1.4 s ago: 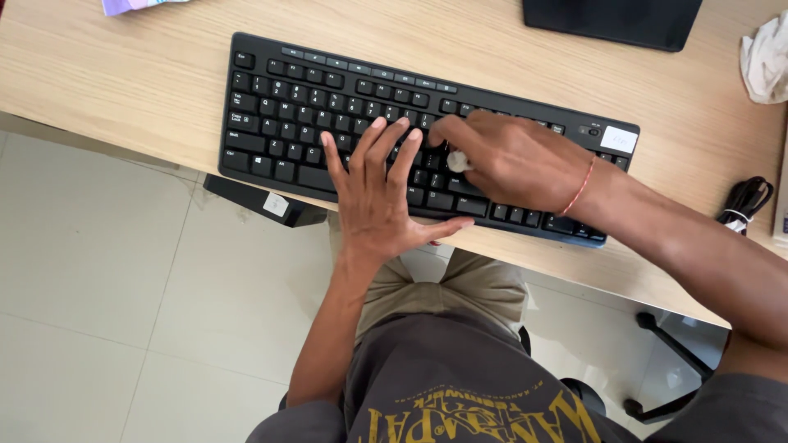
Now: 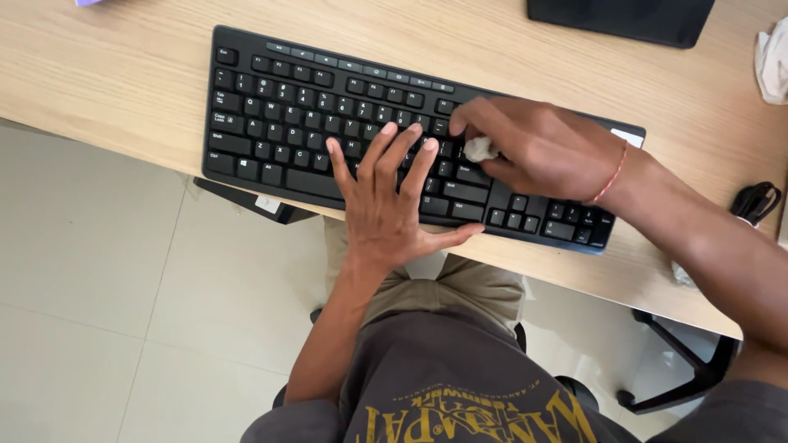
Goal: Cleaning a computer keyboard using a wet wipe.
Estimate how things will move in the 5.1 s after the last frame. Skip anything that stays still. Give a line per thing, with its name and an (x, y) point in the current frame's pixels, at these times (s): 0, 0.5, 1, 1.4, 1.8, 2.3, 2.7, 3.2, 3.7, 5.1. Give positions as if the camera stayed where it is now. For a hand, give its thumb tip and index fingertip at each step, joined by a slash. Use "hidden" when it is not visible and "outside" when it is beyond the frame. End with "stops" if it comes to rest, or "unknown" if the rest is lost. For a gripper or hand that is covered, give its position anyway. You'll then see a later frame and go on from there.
crumpled white wet wipe: (479, 149) (478, 160) (475, 180) (497, 189) (474, 182) (479, 183) (481, 194) (491, 192) (506, 190) (497, 188)
right hand: (485, 165)/(457, 124) (486, 175)/(461, 146) (476, 196)/(468, 159) (486, 192)/(490, 176) (473, 196)/(461, 173) (481, 189)/(482, 182) (482, 203)/(488, 178) (490, 203)/(493, 175) (510, 199)/(499, 171) (511, 201)/(496, 180)

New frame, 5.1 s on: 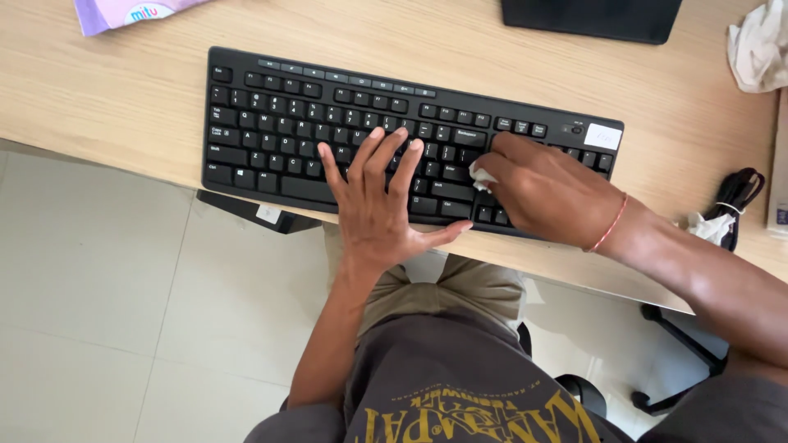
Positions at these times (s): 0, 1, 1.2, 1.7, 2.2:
crumpled white wet wipe: (481, 176) (459, 136) (456, 143) (463, 75) (444, 76)
left hand: (471, 220)/(418, 145) (473, 226)/(422, 155) (468, 225)/(417, 153) (457, 204)/(406, 135) (411, 176)/(387, 63)
right hand: (496, 187)/(480, 168) (464, 142)/(452, 130) (474, 148)/(452, 133) (481, 80)/(457, 63) (452, 95)/(437, 71)

